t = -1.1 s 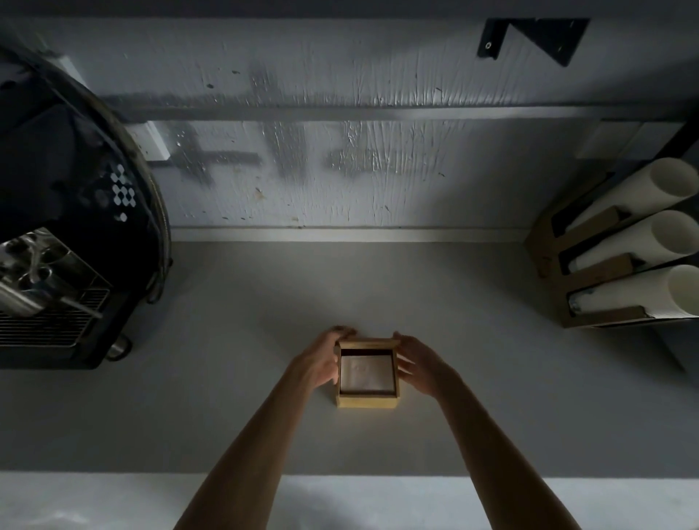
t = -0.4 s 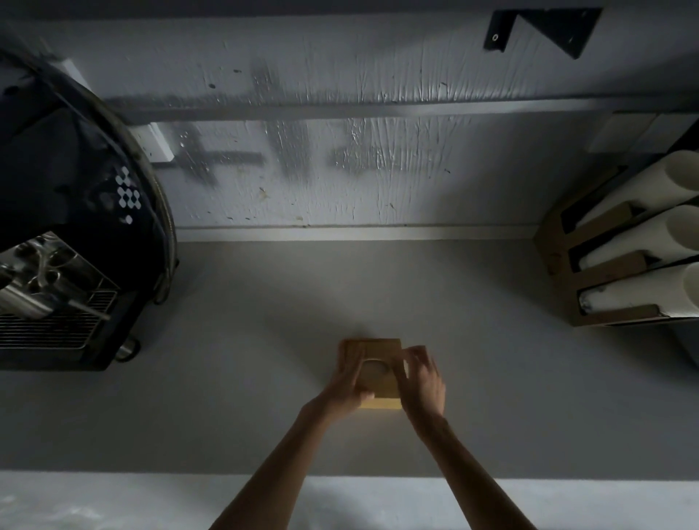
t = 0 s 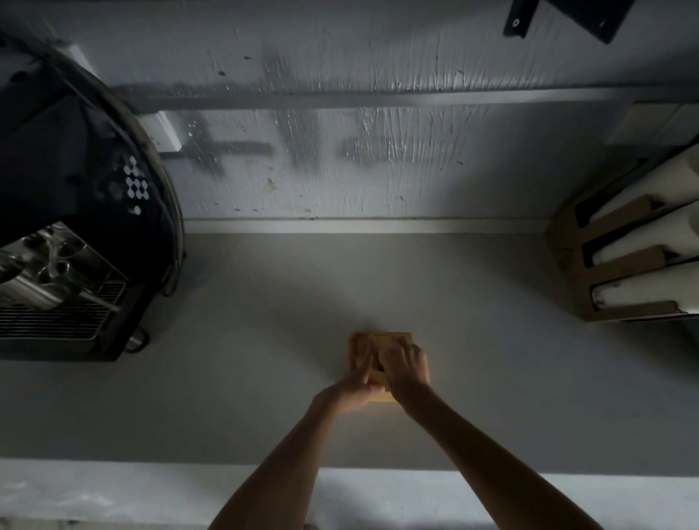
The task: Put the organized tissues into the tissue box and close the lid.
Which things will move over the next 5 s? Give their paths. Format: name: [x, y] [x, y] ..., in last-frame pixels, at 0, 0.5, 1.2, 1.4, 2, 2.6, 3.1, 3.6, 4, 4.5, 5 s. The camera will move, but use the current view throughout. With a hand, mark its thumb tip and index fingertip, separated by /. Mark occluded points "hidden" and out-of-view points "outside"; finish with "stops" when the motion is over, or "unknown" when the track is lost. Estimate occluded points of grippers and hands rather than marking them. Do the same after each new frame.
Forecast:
wooden tissue box with lid: [382, 366] [383, 367] [386, 367] [382, 366] [384, 367] [384, 367] [385, 367] [385, 366] [398, 365] [401, 360] [436, 284]
white tissues: hidden [378, 359] [383, 358] [384, 357] [383, 360] [383, 363] [383, 364] [382, 362] [396, 361] [398, 357] [435, 276]
left hand: [381, 385]/[370, 341] [381, 388]/[370, 338] [380, 378]/[377, 346] [378, 359]/[368, 342] [365, 361]/[368, 356] [366, 372]/[369, 354] [360, 358]/[361, 374] [367, 377]/[371, 369] [382, 380]/[371, 368] [385, 369]/[391, 358] [419, 296]/[416, 279]
right hand: [381, 355]/[384, 354] [385, 356]/[388, 354] [407, 352]/[413, 353] [384, 370]/[403, 359] [399, 367]/[402, 367] [397, 377]/[403, 364] [409, 372]/[413, 368] [411, 375]/[407, 366] [424, 383]/[420, 367] [425, 384]/[416, 371] [457, 295]/[449, 296]

